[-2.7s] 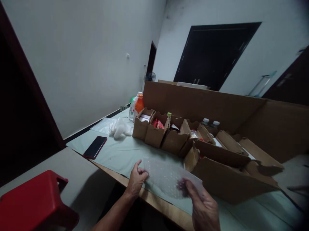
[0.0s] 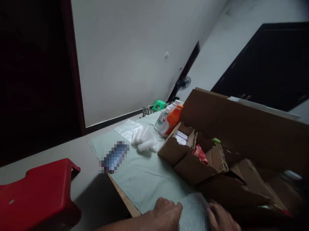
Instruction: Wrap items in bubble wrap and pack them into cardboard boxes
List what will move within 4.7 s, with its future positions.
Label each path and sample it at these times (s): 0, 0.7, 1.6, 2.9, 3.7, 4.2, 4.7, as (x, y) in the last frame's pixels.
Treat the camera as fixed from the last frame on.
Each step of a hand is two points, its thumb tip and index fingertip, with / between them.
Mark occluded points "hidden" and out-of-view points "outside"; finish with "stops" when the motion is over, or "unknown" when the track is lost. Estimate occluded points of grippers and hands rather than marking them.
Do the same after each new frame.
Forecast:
short bubble wrap strip: (194, 213) outside outside outside outside outside outside
left hand: (177, 226)/(178, 214) outside outside (175, 224)/(173, 213) (180, 211)/(183, 200) outside outside
right hand: (207, 207)/(204, 204) outside outside outside outside outside outside

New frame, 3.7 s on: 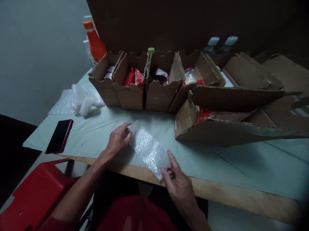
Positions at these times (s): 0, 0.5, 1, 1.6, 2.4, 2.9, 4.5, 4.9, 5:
short bubble wrap strip: (149, 150) (147, 147) (147, 140) (147, 144) (149, 149) (176, 169) hidden hidden hidden
cardboard box with red and pink packets: (234, 119) (234, 119) (234, 119) (234, 119) (234, 119) (234, 119) (234, 119) (230, 125) (207, 136)
left hand: (129, 132)/(131, 124) (128, 171)/(145, 155) (136, 152)/(138, 141) (137, 151)/(140, 144) (135, 152)/(132, 142) (168, 169)/(172, 160) (196, 134)/(182, 106) (203, 142)/(190, 119) (182, 151)/(172, 133)
right hand: (164, 168)/(165, 151) (148, 176)/(142, 168) (152, 165)/(146, 156) (155, 159)/(151, 153) (153, 152)/(150, 148) (180, 170)/(177, 166) unknown

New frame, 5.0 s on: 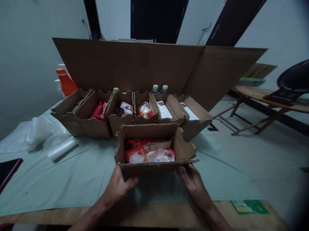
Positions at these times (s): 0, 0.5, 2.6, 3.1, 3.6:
cardboard box with red and pink packets: (154, 154) (168, 149) (244, 164) (226, 132) hidden
left hand: (135, 173)/(129, 156) (143, 182)/(131, 146) (209, 193)/(209, 165) (181, 198)/(186, 186) (182, 197)/(187, 186)
right hand: (175, 163)/(169, 154) (192, 164)/(185, 155) (233, 186)/(232, 179) (227, 146)/(225, 141) unknown

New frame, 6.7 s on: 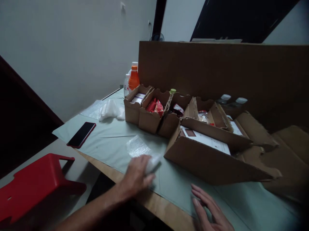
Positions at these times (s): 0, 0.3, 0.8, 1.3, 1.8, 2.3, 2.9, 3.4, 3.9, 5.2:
long bubble wrap strip: (143, 154) (156, 170) (160, 176) (168, 180) (173, 182) (170, 182) (173, 184) (181, 174) (172, 183) (169, 183)
left hand: (150, 175)/(152, 159) (151, 179)/(159, 170) (142, 169)/(146, 164) (134, 152)/(133, 147) (132, 156)/(130, 144) (164, 190)/(169, 168) (137, 159)/(142, 151) (136, 145)/(139, 146) (127, 171)/(136, 161) (130, 160)/(131, 161)
right hand: (196, 201)/(191, 192) (178, 197)/(171, 186) (194, 216)/(191, 200) (207, 206)/(215, 202) (214, 200)/(222, 192) (164, 182)/(162, 168) (221, 210)/(216, 198) (241, 205)/(231, 200) outside/(217, 218) (209, 197)/(208, 201)

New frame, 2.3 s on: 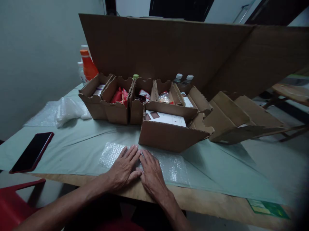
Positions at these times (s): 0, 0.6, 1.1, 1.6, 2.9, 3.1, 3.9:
long bubble wrap strip: (145, 164) (149, 164) (150, 153) (147, 164) (145, 163) (142, 174) (123, 172)
left hand: (141, 172)/(143, 151) (113, 154)/(118, 144) (107, 141)/(111, 141) (103, 170)/(112, 157) (105, 157)/(106, 158) (100, 149)/(104, 144) (94, 203)/(115, 179)
right hand: (142, 165)/(138, 153) (185, 168)/(182, 160) (195, 159)/(189, 158) (193, 185)/(183, 175) (176, 162)/(177, 165) (173, 182)/(173, 167) (135, 202)/(129, 198)

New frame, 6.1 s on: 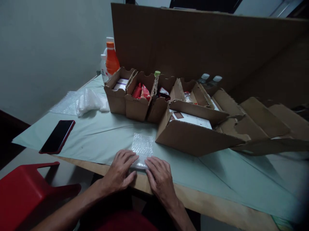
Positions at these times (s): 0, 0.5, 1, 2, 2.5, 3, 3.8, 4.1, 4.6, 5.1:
long bubble wrap strip: (142, 151) (141, 156) (145, 163) (252, 170) (231, 127) hidden hidden hidden hidden hidden
left hand: (133, 170)/(140, 157) (133, 156)/(133, 147) (145, 165)/(147, 161) (171, 154)/(170, 153) (168, 157)/(170, 157) (169, 157)/(170, 157) (169, 158)/(170, 156) (168, 157)/(169, 155) (158, 147)/(162, 142) (170, 136)/(166, 121)
right hand: (149, 169)/(143, 162) (143, 167)/(141, 158) (150, 167)/(146, 164) (282, 173)/(270, 165) (244, 124)/(240, 121) (208, 128)/(209, 123) (219, 124)/(220, 123) (285, 167)/(262, 161) (250, 197)/(241, 179) (211, 152)/(214, 141)

